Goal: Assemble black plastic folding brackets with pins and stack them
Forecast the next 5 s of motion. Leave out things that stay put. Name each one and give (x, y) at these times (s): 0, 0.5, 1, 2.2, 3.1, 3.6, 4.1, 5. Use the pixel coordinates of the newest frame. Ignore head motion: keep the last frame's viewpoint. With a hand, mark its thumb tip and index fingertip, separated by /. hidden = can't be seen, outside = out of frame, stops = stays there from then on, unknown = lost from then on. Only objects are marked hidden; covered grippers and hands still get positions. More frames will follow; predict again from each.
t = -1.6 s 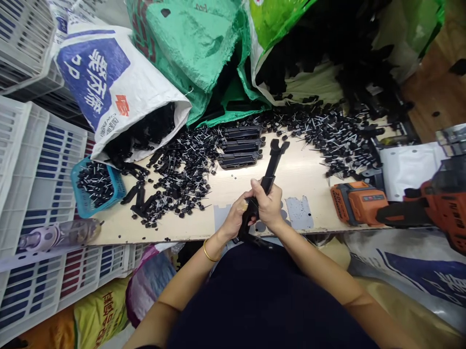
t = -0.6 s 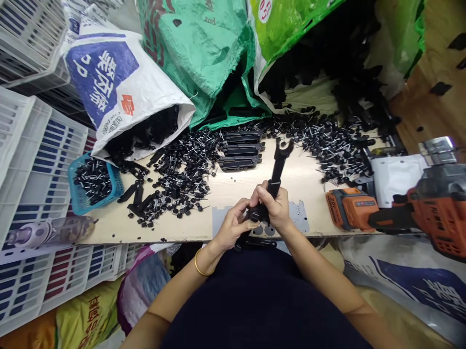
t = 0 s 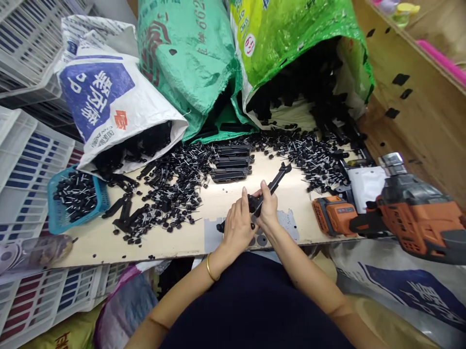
black folding bracket: (256, 202) (253, 224) (245, 225) (240, 238) (239, 233) (236, 256) (244, 243) (235, 188)
left hand: (251, 221)/(246, 190) (237, 230)/(250, 212) (238, 230)/(244, 213) (234, 240)/(241, 225) (237, 242)/(234, 217) (228, 269)/(227, 234) (228, 245)/(226, 208) (221, 175)/(221, 166)
right hand: (262, 181)/(257, 195) (264, 229)/(265, 224) (257, 233)/(262, 231) (235, 245)/(253, 254) (236, 241)/(257, 241) (231, 275)/(255, 261) (238, 201)/(218, 202) (240, 133)/(241, 129)

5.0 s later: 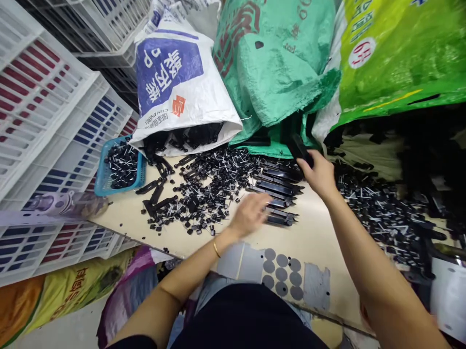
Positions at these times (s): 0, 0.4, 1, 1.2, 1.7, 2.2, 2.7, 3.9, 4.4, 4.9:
black plastic channel arm: (297, 147) (277, 251) (287, 269) (291, 266) (287, 259) (276, 259) (276, 260) (275, 265) (273, 268) (267, 255)
short black plastic link: hidden hidden (249, 258) (250, 259) (254, 253) (264, 254) (267, 251) (260, 246) (263, 244) (251, 281)
black forked bracket arm: hidden hidden hidden hidden hidden hidden hidden hidden (359, 221) (330, 254)
left hand: (262, 207)/(264, 195) (196, 177)/(196, 170) (245, 254)/(252, 246) (244, 258)/(250, 253) (257, 258)/(253, 240) (267, 256)/(268, 246) (267, 251)/(271, 243) (262, 244)/(269, 236) (263, 253)/(277, 246) (270, 253)/(265, 254)
right hand: (299, 164)/(300, 158) (286, 258)/(283, 249) (303, 269)/(287, 257) (295, 261)/(303, 253) (287, 268)/(291, 251) (274, 265)/(275, 245) (274, 266)/(274, 244) (328, 140)/(335, 131) (350, 247)/(361, 231) (309, 269)/(323, 259)

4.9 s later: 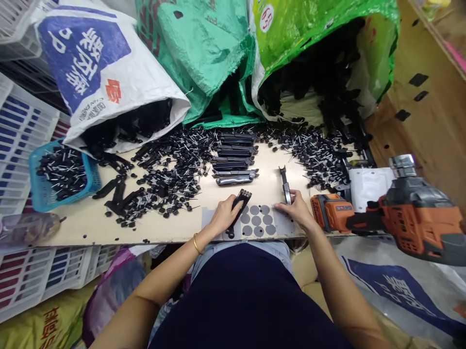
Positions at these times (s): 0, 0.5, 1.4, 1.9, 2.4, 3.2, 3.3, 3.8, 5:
black plastic channel arm: (240, 205) (247, 209) (246, 211) (255, 216) (253, 215) (246, 202) (246, 203) (246, 202) (237, 197)
short black plastic link: (232, 229) hidden hidden hidden hidden hidden hidden hidden (224, 211)
black forked bracket arm: (286, 187) (275, 184) (267, 188) (279, 187) (278, 189) (276, 199) (276, 200) (277, 195) (263, 203)
left hand: (241, 202)/(239, 205) (251, 215)/(249, 207) (244, 225)/(244, 209) (252, 230)/(251, 213) (242, 228)/(249, 214) (239, 203)/(245, 198) (238, 202)/(245, 198) (237, 202)/(245, 198) (207, 177)/(206, 175)
right hand: (273, 203)/(284, 194) (258, 197)/(263, 197) (254, 199)/(259, 202) (263, 188)/(255, 201) (263, 193)/(254, 203) (251, 206)/(249, 196) (252, 205)/(249, 196) (251, 207)/(250, 195) (269, 188)/(271, 183)

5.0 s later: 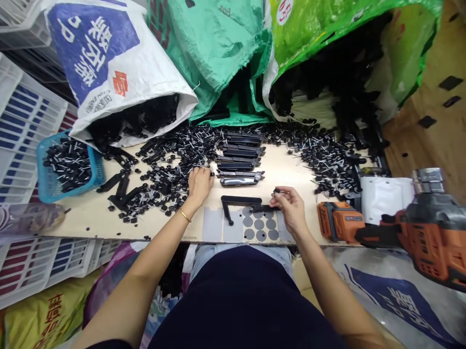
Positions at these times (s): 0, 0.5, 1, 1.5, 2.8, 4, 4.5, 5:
black plastic channel arm: (242, 201) (241, 200) (242, 202) (248, 204) (253, 213) (245, 224) (256, 204) (244, 229)
short black plastic link: (227, 213) (229, 213) (229, 215) (233, 217) hidden (245, 247) hidden hidden
black forked bracket arm: (268, 208) (281, 210) (281, 212) (285, 211) (282, 177) (279, 183) (294, 183) (266, 232)
black-headed metal pin: (212, 174) (218, 199) (221, 197) (228, 201) hidden hidden hidden hidden
black-headed metal pin: (277, 192) (260, 199) (261, 203) hidden hidden hidden hidden hidden
left hand: (211, 177)/(211, 175) (214, 201)/(215, 204) (220, 198)/(220, 200) (228, 203)/(228, 203) (260, 224)/(256, 227) (253, 203)/(258, 209) (252, 222)/(251, 190) (236, 236)/(246, 222)
right hand: (276, 193)/(278, 188) (261, 202)/(258, 197) (262, 206)/(259, 202) (269, 217)/(264, 202) (265, 180)/(259, 197) (261, 186)/(255, 199) (274, 179)/(266, 188) (263, 237)/(267, 232)

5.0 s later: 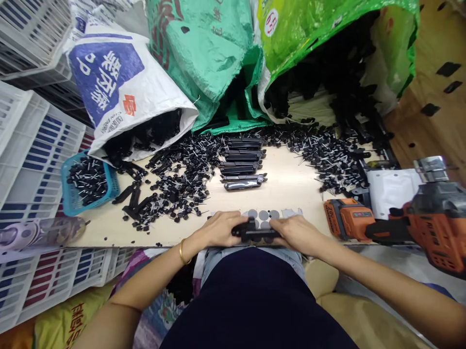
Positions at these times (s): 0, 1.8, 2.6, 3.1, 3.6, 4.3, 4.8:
black plastic channel arm: (249, 231) (240, 201) stops
orange cordless drill: (397, 227) hidden (285, 150) (274, 155) (275, 170) hidden hidden
left hand: (242, 238)/(250, 224) (270, 162)/(254, 146) (269, 163)/(259, 158) (271, 164)/(260, 156) (273, 179)/(266, 177) unknown

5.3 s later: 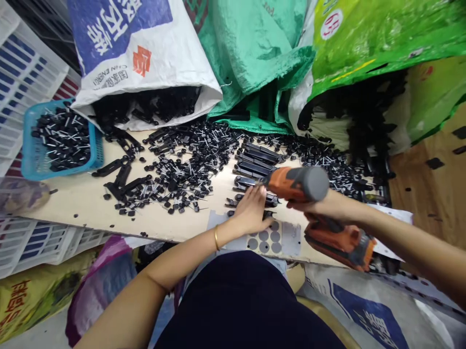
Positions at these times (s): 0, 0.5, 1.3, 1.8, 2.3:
orange cordless drill: (320, 208) (332, 170) (325, 183) (330, 199) (343, 223)
left hand: (275, 214)/(269, 191) (266, 162)/(267, 149) (265, 162)/(265, 148) (261, 174)/(262, 156) (262, 188)/(263, 169)
right hand: (291, 208)/(288, 201) (306, 169)/(299, 166) (301, 186)/(294, 181) (302, 202)/(302, 200) (310, 223)/(299, 207)

